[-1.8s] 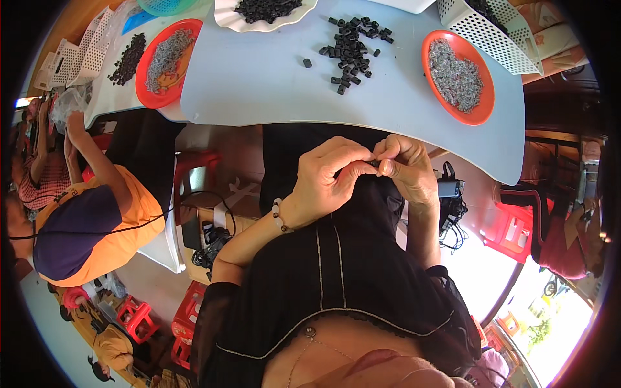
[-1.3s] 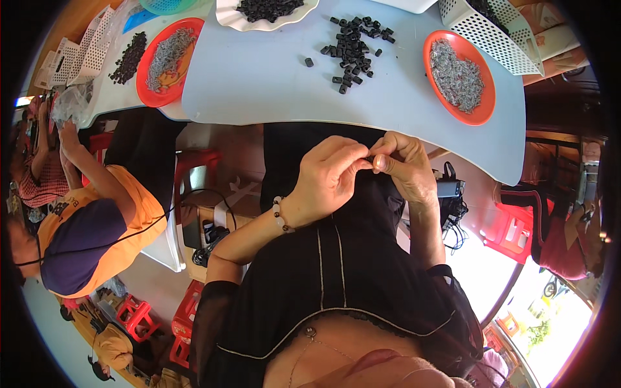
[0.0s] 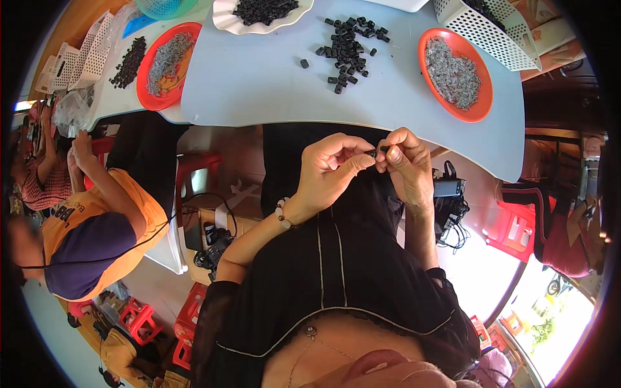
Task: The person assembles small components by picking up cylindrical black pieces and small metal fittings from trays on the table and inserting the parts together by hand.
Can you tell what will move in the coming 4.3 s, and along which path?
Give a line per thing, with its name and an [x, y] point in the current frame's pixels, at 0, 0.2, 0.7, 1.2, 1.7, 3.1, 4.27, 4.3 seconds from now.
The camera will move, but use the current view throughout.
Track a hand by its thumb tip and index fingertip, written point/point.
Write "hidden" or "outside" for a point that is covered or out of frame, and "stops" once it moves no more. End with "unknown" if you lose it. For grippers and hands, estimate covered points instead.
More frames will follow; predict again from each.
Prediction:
right hand: [391, 150]/[387, 147] [390, 146]/[385, 147] [386, 152]/[384, 161] [386, 153]/[385, 162] [383, 153]/[381, 162] [396, 143]/[368, 144] [397, 138]/[368, 146] [398, 138]/[368, 146]

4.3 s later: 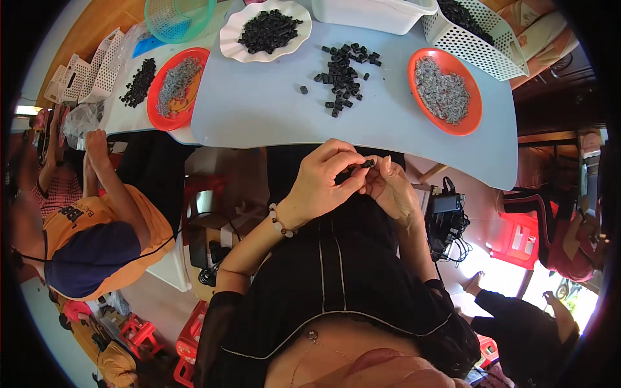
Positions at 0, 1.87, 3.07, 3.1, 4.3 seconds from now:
small black cylindrical piece: hidden [366, 77] [351, 143] [352, 143] [401, 134]
left hand: [362, 170]/[361, 160] [347, 174]/[346, 171] [349, 150]/[354, 140] [349, 150]/[354, 139] [398, 137]/[401, 127]
right hand: [390, 156]/[363, 165] [370, 78]/[372, 72] [410, 119]/[409, 112] [422, 111]/[423, 104] [453, 106]/[454, 94]

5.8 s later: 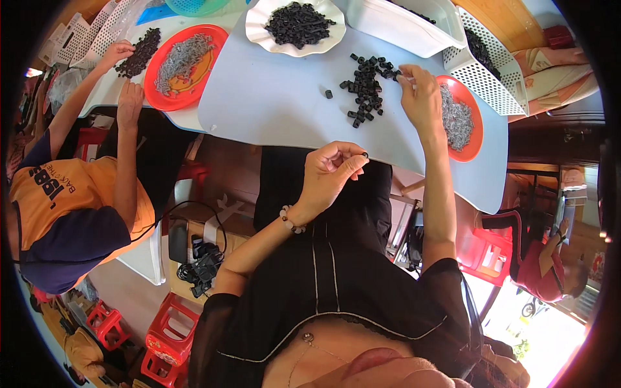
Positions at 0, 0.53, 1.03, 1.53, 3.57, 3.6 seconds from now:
small black cylindrical piece: [365, 154] [362, 154] [359, 153] [365, 157] [387, 194] [386, 195]
small black cylindrical piece: [397, 76] [391, 105] stops
right hand: [399, 77]/[400, 70] [396, 97]/[398, 87] [385, 75]/[388, 71] [406, 90]/[402, 87] [390, 194]/[392, 195] [390, 195]/[392, 196]

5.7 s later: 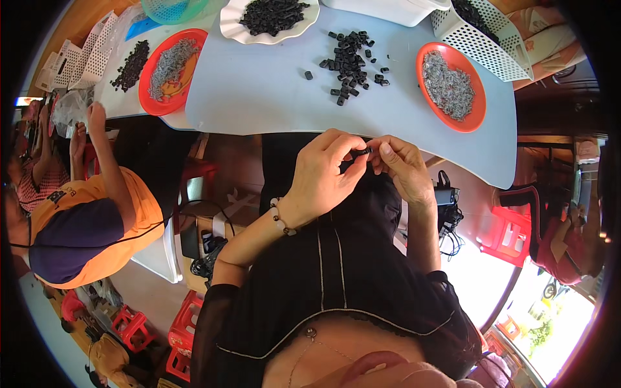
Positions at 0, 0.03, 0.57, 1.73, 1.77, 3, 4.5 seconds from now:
left hand: [362, 156]/[361, 145] [363, 156]/[361, 146] [366, 160]/[363, 148] [361, 160]/[357, 154] [361, 160]/[357, 154] [362, 151]/[362, 149] [353, 143]/[359, 140]
right hand: [386, 143]/[367, 147] [385, 143]/[367, 148] [386, 142]/[370, 148] [498, 14]/[497, 16] [497, 17]/[495, 18] [389, 95]/[390, 87] [444, 89]/[447, 80]

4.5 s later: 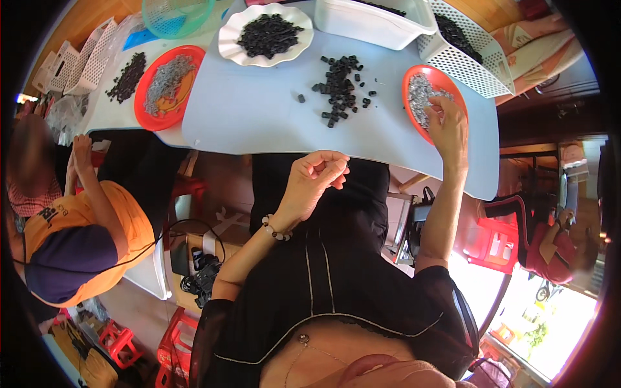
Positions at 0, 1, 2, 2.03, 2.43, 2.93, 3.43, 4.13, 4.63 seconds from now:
small black cylindrical piece: hidden hidden hidden hidden hidden hidden hidden [440, 122] [404, 147]
small metal fitting: hidden [428, 108] [446, 102] [448, 103] [444, 109] [439, 107] [438, 109] [437, 121] [408, 146]
left hand: [343, 163]/[349, 161] [352, 167]/[355, 164] [395, 148]/[395, 147] [404, 144]/[403, 142] [437, 119]/[436, 110] [432, 115]/[430, 112] [433, 111]/[427, 118] [432, 122]/[432, 129] [391, 149]/[396, 143]
right hand: [428, 110]/[432, 102] [430, 109]/[432, 107] [449, 105]/[444, 106] [451, 105]/[446, 106] [450, 111]/[445, 110] [443, 109]/[437, 110] [446, 111]/[440, 110] [442, 119]/[437, 119] [412, 144]/[410, 141]

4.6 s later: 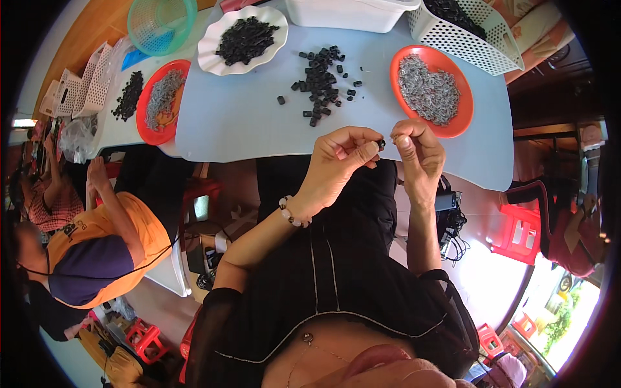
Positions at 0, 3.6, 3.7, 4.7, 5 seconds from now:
small black cylindrical piece: [380, 144] [345, 178] [345, 179] [339, 165] [339, 163]
left hand: [373, 145]/[380, 137] [335, 178]/[335, 171] [335, 178]/[334, 172] [335, 171]/[336, 161] [332, 170]/[332, 160]
right hand: [399, 137]/[397, 133] [348, 177]/[355, 178] [348, 178]/[355, 178] [344, 171]/[347, 161] [349, 160]/[351, 156]

